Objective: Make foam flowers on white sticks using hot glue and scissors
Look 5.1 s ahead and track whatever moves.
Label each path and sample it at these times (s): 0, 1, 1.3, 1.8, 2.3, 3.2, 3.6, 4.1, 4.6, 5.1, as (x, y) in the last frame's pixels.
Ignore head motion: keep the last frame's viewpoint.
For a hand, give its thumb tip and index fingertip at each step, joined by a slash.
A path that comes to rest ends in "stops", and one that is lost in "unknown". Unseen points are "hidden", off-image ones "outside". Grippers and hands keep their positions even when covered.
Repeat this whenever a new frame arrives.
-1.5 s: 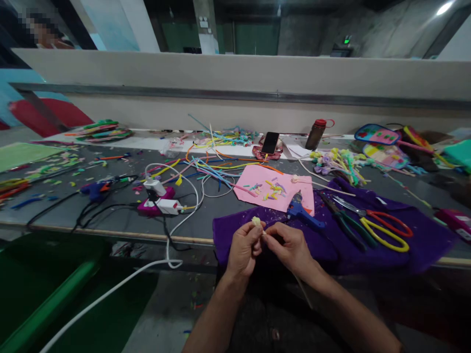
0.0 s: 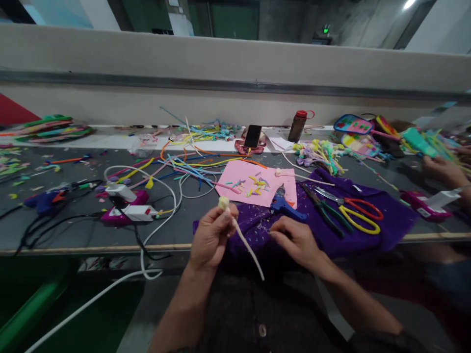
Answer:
white stick with pale yellow flower head: (241, 236) (201, 184) (209, 178) (234, 202) (231, 198) (234, 195) (242, 196) (242, 193) (246, 193) (236, 188)
left hand: (235, 214)/(235, 216) (207, 150)/(208, 155) (211, 148)/(212, 151) (247, 174)/(248, 180) (243, 172)/(244, 177) (240, 169)/(241, 173) (241, 170)/(243, 173) (238, 168)/(240, 172) (244, 171)/(247, 174) (233, 165)/(238, 170)
right hand: (273, 234)/(271, 236) (261, 207)/(255, 212) (283, 218)/(276, 219) (312, 170)/(307, 168) (298, 157)/(292, 159) (272, 157)/(267, 161) (246, 160)/(241, 165) (252, 165)/(247, 164) (244, 174)/(248, 179) (275, 124)/(274, 130)

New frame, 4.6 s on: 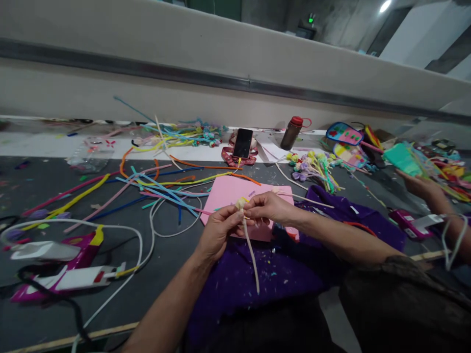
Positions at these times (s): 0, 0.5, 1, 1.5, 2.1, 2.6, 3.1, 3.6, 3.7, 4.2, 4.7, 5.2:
white stick with pale yellow flower head: (249, 244) (235, 237) (235, 240) (235, 243) (236, 246) (236, 246) (236, 247) (237, 246) (237, 246) (237, 246) (237, 246) (238, 249)
left hand: (246, 214)/(247, 214) (230, 204)/(235, 207) (234, 205)/(235, 207) (234, 204)/(235, 207) (237, 207)/(239, 209) (238, 207)/(239, 210) stops
right hand: (245, 215)/(249, 218) (282, 150)/(280, 155) (276, 163)/(273, 165) (262, 175)/(260, 176) (267, 207)/(261, 206) (258, 200)/(256, 201) (259, 203)/(258, 206) (272, 202)/(266, 205) (271, 204)/(264, 207) (271, 201)/(267, 201) (267, 201)/(268, 202) (260, 207)/(252, 202)

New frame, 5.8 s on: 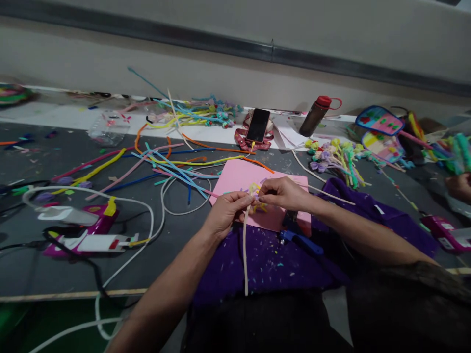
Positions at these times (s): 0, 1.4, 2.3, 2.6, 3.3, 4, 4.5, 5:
white stick with pale yellow flower head: (244, 239) (236, 246) (237, 243) (237, 242) (235, 242) (242, 239) (240, 241) (241, 236)
left hand: (254, 197)/(255, 203) (265, 211)/(260, 216) (257, 201)/(254, 207) (257, 200)/(254, 205) (256, 199)/(252, 206) (251, 193)/(251, 201) (250, 194)/(249, 201) (250, 192)/(247, 203)
right hand: (263, 199)/(262, 201) (281, 189)/(276, 189) (271, 194)/(267, 196) (278, 187)/(272, 186) (273, 190)/(272, 192) (258, 197)/(256, 196) stops

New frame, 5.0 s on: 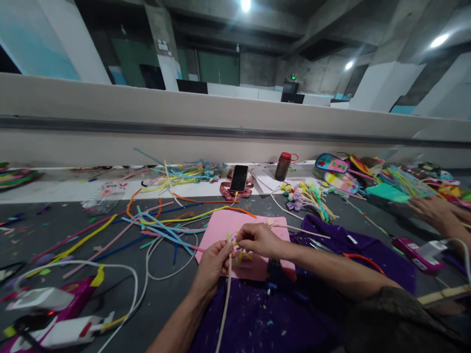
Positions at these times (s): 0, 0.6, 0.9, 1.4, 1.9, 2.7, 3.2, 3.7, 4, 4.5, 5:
white stick with pale yellow flower head: (227, 291) (231, 296) (229, 290) (231, 295) (231, 296) (231, 295) (232, 297) (231, 299) (231, 298) (233, 293) (242, 313)
blue hot glue gun: (276, 281) (276, 281) (276, 281) (276, 281) (276, 281) (276, 281) (276, 281) (276, 281) (276, 281) (276, 281) (280, 273)
left hand: (234, 243)/(232, 254) (228, 242)/(230, 252) (228, 242)/(229, 252) (233, 244)/(233, 252) (234, 245)/(233, 253) (233, 245)/(232, 255) (235, 246)/(235, 254) (235, 248)/(236, 254) (233, 246)/(234, 252) (235, 245)/(233, 253) (255, 261)/(252, 265)
right hand: (240, 245)/(239, 246) (247, 247)/(241, 239) (235, 250)/(236, 251) (235, 245)/(236, 247) (234, 246)/(240, 249) (238, 240)/(239, 246) (238, 247)/(238, 251) (238, 249)/(239, 253) (237, 246)/(239, 251) (255, 238)/(258, 242) (291, 295)/(290, 272)

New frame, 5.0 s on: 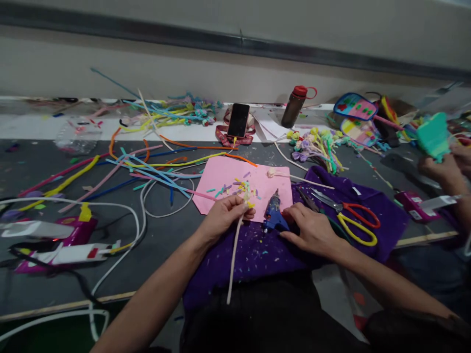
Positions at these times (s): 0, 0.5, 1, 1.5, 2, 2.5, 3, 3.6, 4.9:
white stick with pale yellow flower head: (235, 248) (233, 257) (232, 238) (235, 241) (235, 242) (235, 242) (226, 249) (221, 253) (209, 256)
blue hot glue gun: (275, 217) (311, 205) (283, 210) (271, 206) (268, 205) (268, 205) (276, 217) (268, 226) (268, 226)
left hand: (250, 206)/(247, 210) (256, 212)/(253, 217) (238, 196)/(241, 206) (236, 195)/(239, 206) (237, 195)/(240, 206) (238, 196)/(240, 207) (236, 196)/(237, 210) (243, 204)/(242, 218) (247, 212)/(244, 224)
right hand: (283, 234)/(285, 217) (309, 215)/(301, 208) (287, 228)/(270, 224) (271, 223)/(265, 228) (268, 221)/(268, 234) (268, 223)/(267, 231) (283, 229)/(281, 218) (252, 207)/(247, 206) (255, 204)/(254, 206)

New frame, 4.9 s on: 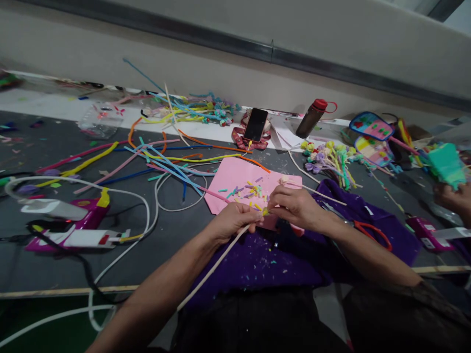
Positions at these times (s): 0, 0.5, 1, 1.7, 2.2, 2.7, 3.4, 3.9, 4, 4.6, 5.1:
white stick with pale yellow flower head: (222, 257) (223, 256) (235, 257) (252, 237) (252, 232) (245, 234) (242, 234) (241, 251) (235, 254) (223, 249) (223, 250)
left hand: (263, 217)/(258, 228) (263, 216)/(261, 225) (256, 202)/(258, 208) (246, 194)/(250, 198) (235, 186)/(238, 200) (242, 191)/(240, 199) (242, 193)/(237, 201) (255, 212)/(254, 213) (256, 212)/(255, 214) stops
right hand: (273, 210)/(270, 212) (270, 209)/(269, 212) (281, 206)/(273, 200) (247, 206)/(254, 214) (246, 206)/(253, 215) (239, 206)/(246, 216) (244, 209)/(247, 214) (253, 203)/(247, 204) (254, 201)/(249, 203) (264, 201)/(259, 203) (264, 203)/(262, 204)

